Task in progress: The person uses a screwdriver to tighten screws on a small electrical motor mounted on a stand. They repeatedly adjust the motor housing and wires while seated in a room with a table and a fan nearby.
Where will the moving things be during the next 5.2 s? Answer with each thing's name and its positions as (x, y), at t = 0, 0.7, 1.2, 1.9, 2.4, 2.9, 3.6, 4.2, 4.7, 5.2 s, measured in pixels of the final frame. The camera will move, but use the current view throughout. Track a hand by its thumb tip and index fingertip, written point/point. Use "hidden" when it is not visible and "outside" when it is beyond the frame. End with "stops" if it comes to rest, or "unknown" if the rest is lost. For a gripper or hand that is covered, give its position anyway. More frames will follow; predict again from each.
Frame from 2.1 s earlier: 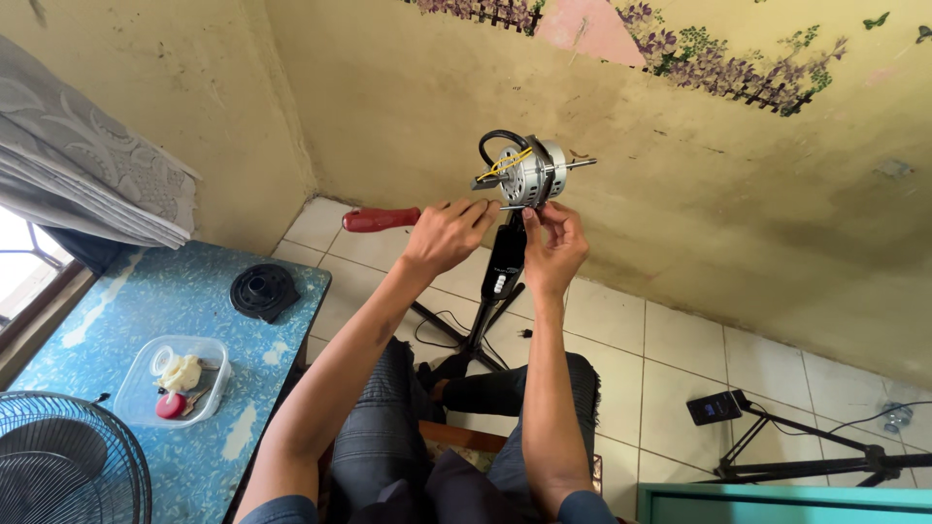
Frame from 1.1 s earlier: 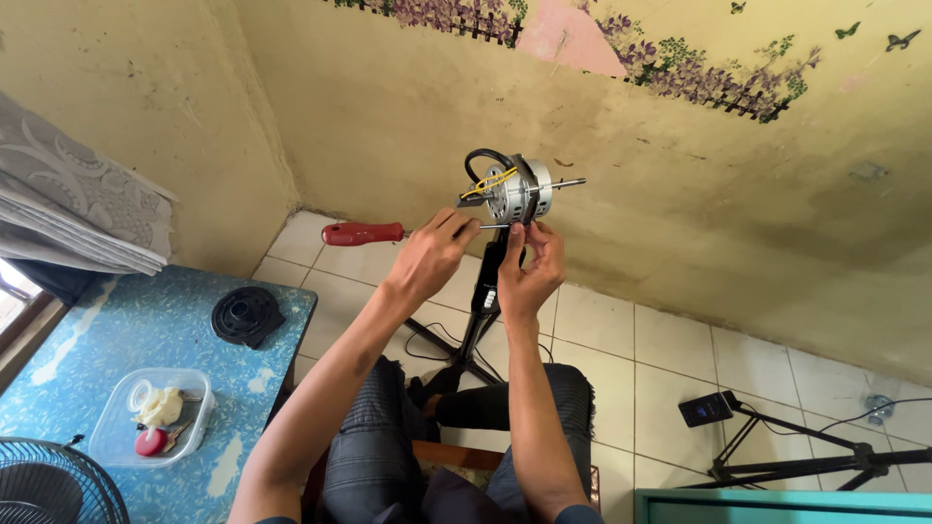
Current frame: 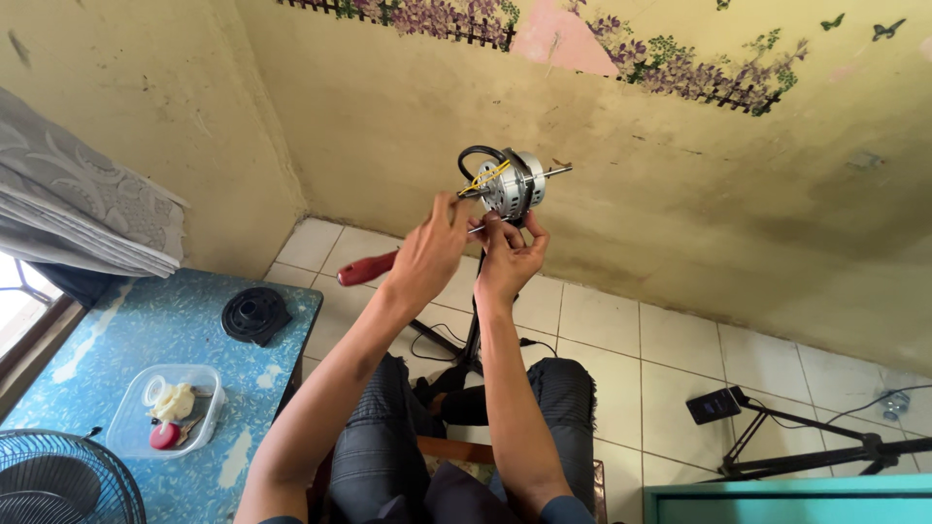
red-handled screwdriver: (408, 255) (425, 257) (421, 253) (415, 239) (414, 238) (410, 239) (434, 246) (509, 226) (544, 220) (569, 220)
left hand: (458, 235)/(463, 206) (434, 256)/(438, 271) (437, 256)/(428, 258) (435, 239)/(427, 241) (436, 241)/(423, 235) (427, 237)/(427, 233) (428, 257)/(428, 249) (471, 195)/(468, 177) (501, 203)/(484, 154) (476, 210)/(459, 172)
right hand: (493, 217)/(522, 214) (498, 214)/(524, 211) (497, 211)/(520, 216) (493, 210)/(523, 221) (497, 213)/(529, 210) (499, 215)/(521, 220) (482, 242)/(487, 234) (487, 258)/(490, 232) (512, 243)/(526, 223) (524, 233)/(542, 218)

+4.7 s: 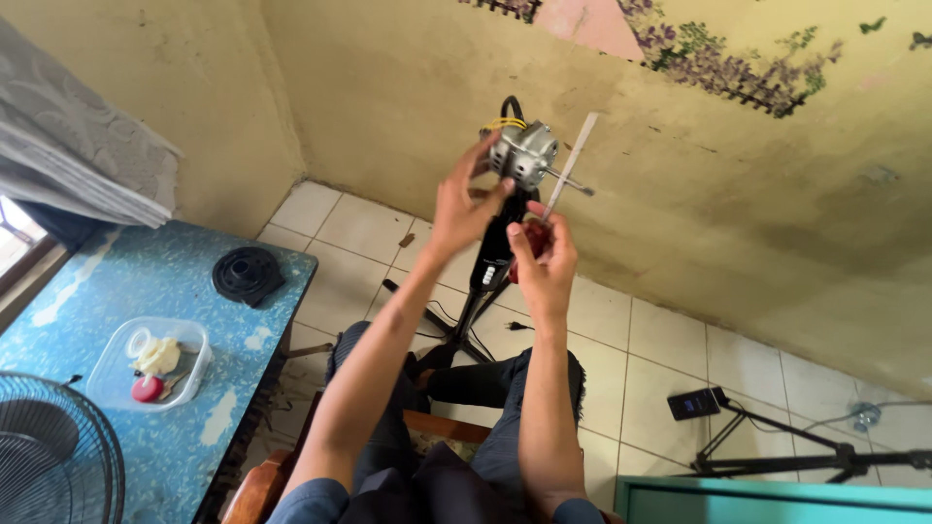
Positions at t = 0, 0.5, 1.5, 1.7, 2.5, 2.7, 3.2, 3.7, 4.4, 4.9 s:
red-handled screwdriver: (550, 205) (576, 207) (602, 224) (586, 216) (592, 227) (598, 227) (598, 228) (567, 227) (386, 225) (213, 286)
silver fan motor with wires: (523, 153) (529, 166) (526, 177) (526, 176) (530, 177) (530, 181) (539, 167) (543, 183) stops
left hand: (508, 184)/(494, 132) (482, 190)/(468, 149) (481, 198)/(481, 185) (478, 194)/(479, 180) (481, 169)/(490, 146) (489, 166)/(500, 156) (507, 175)/(504, 153) (489, 189)/(488, 178) (363, 235)/(365, 228) (189, 321)/(185, 311)
right hand: (516, 227)/(531, 207) (529, 218)/(548, 203) (562, 224)/(560, 226) (551, 224)/(554, 221) (554, 226)/(563, 219) (564, 223)/(574, 219) (561, 226)/(569, 223) (531, 229)/(535, 228) (364, 236)/(370, 246) (206, 309)/(217, 308)

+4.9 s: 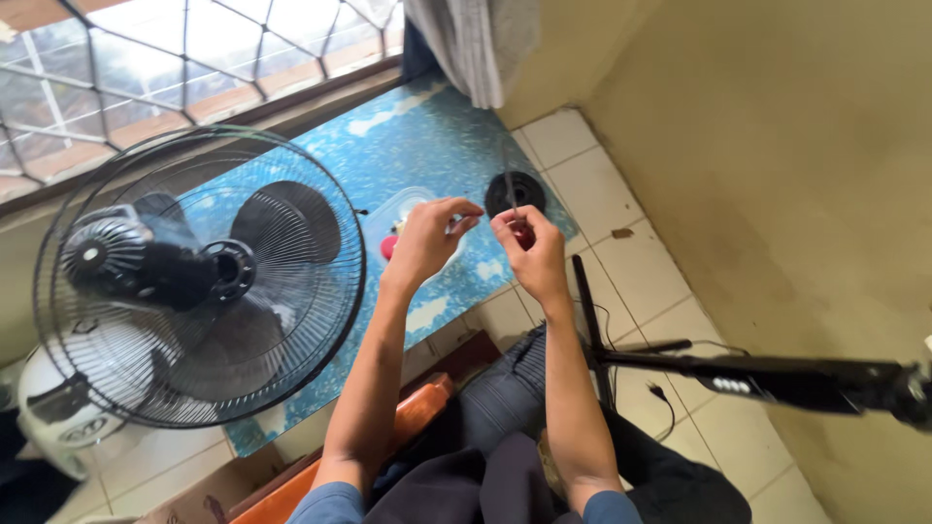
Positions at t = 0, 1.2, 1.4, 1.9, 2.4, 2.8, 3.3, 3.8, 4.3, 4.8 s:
red-handled screwdriver: (514, 208) (468, 230) (467, 227) (465, 219) (467, 219) (467, 213) (467, 211) (468, 212) (477, 215) (509, 220)
small metal bolt: hidden hidden hidden hidden hidden hidden hidden hidden (463, 221) (482, 221)
left hand: (476, 222)/(479, 211) (423, 258)/(430, 260) (426, 256)/(426, 258) (432, 260)/(430, 262) (434, 257)/(432, 259) (436, 256)/(442, 258) (434, 257)/(441, 255) (438, 266)/(446, 253) (458, 223)/(464, 212) (474, 227)/(478, 214)
right hand: (495, 223)/(500, 227) (444, 260)/(466, 253) (446, 260)/(467, 252) (445, 253)/(465, 245) (445, 255)/(466, 246) (448, 252)/(466, 244) (448, 253)/(465, 244) (450, 247)/(466, 243) (462, 227)/(466, 234) (487, 223)/(481, 229)

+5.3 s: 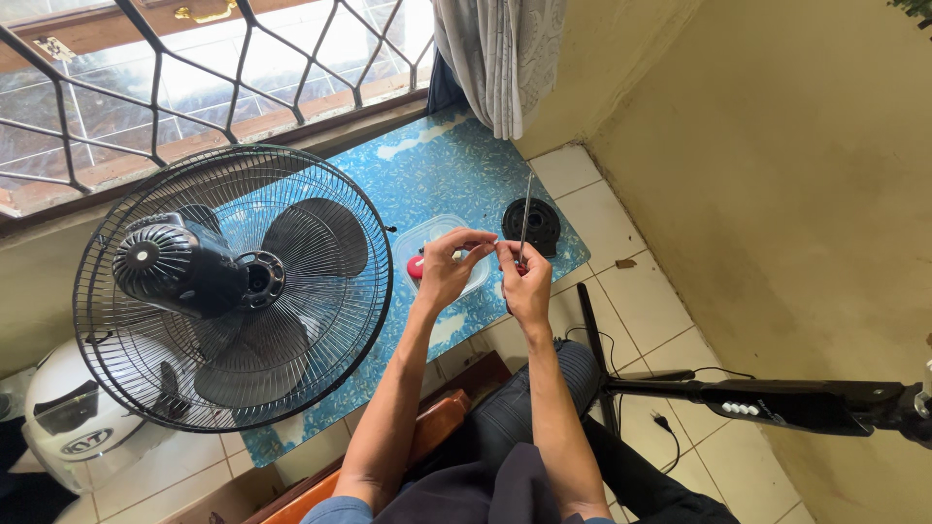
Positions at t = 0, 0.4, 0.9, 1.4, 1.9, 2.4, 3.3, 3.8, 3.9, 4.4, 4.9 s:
red-handled screwdriver: (521, 240) (522, 242) (520, 240) (519, 240) (515, 240) (516, 240) (544, 242) (739, 366) (785, 412) (862, 498) (861, 494)
small metal bolt: (497, 242) (494, 242) (494, 242) (492, 242) (495, 242) (495, 243) (527, 252) (691, 340) (727, 374) (819, 441) (813, 438)
left hand: (490, 247)/(492, 235) (488, 245)/(490, 234) (489, 245)/(489, 234) (487, 243)/(488, 235) (489, 245)/(488, 236) (490, 246)/(489, 238) (520, 257)/(519, 247) (678, 336)/(684, 331) (718, 366)/(726, 358) (811, 435)/(822, 427) (805, 434)/(811, 424)
right hand: (501, 244)/(496, 249) (499, 246)/(494, 248) (499, 245)/(493, 248) (497, 247)/(492, 246) (501, 242)/(495, 252) (500, 243)/(495, 252) (532, 252)/(528, 266) (700, 355)/(694, 346) (738, 382)/(726, 377) (821, 456)/(806, 443) (815, 449)/(807, 441)

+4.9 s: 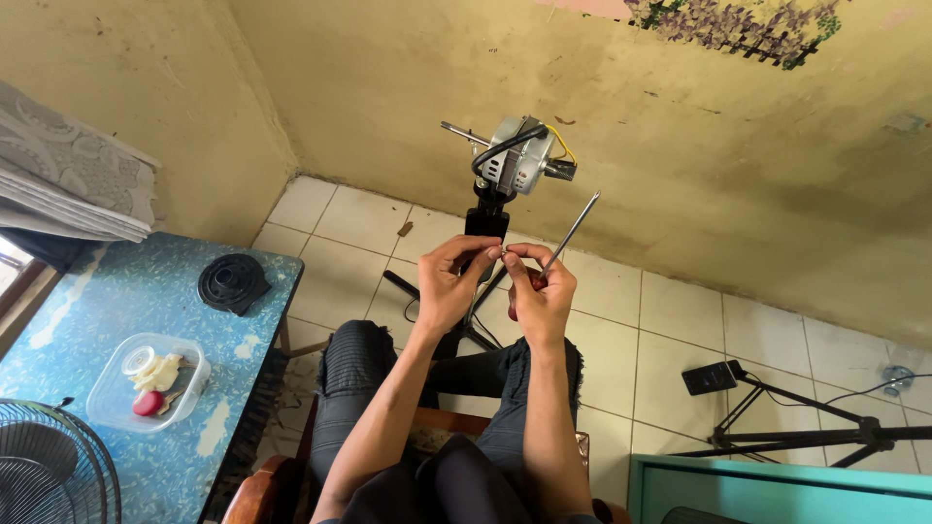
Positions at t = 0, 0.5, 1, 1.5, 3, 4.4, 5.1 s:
red-handled screwdriver: (555, 256) (555, 250) (576, 244) (573, 222) (561, 206) (540, 211) (539, 212)
small metal bolt: (504, 249) (503, 243) (520, 228) (530, 203) hidden hidden hidden
left hand: (496, 251)/(495, 241) (495, 248)/(495, 234) (487, 223)/(484, 208) (496, 197)/(494, 188) (503, 196)/(495, 193) (497, 199)/(491, 194) (496, 193)/(490, 184)
right hand: (509, 255)/(508, 253) (515, 252)/(511, 250) (532, 233)/(530, 231) (537, 208)/(534, 210) (534, 195)/(532, 199) (519, 197)/(528, 198) (518, 198)/(525, 199)

